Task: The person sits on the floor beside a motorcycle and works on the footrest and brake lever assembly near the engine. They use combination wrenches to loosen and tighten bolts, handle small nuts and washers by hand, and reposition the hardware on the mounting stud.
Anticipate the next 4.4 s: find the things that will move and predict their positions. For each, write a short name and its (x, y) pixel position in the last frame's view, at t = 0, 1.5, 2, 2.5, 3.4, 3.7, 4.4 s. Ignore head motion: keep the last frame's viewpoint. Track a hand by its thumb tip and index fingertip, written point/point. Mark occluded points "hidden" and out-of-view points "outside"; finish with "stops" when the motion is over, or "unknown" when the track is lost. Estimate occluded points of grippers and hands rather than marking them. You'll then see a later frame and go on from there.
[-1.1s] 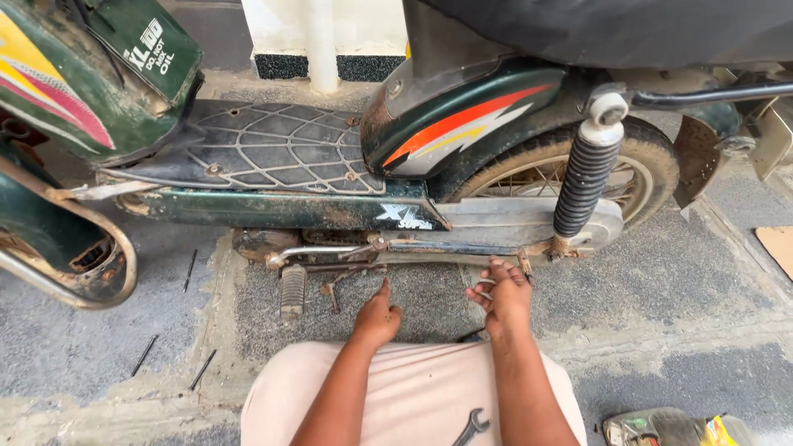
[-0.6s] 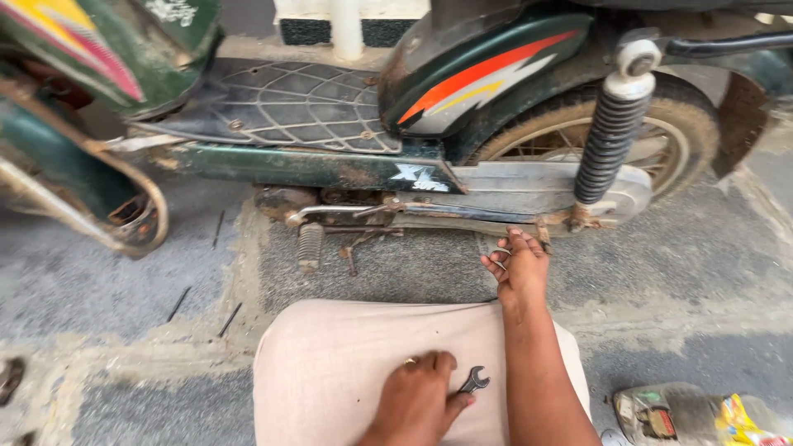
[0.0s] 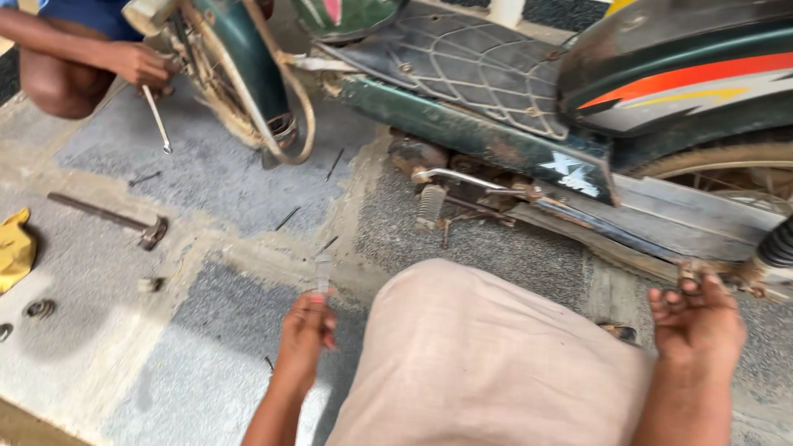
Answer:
dark open-end wrench: (321, 282) hidden hidden (475, 404) hidden hidden hidden
pair of long silver ring spanners: hidden (620, 432) (636, 431) (721, 362) (275, 348) (250, 321) (219, 263)
right hand: (713, 279)/(700, 275) outside outside (696, 409)/(703, 400) (636, 411)/(622, 388) outside outside

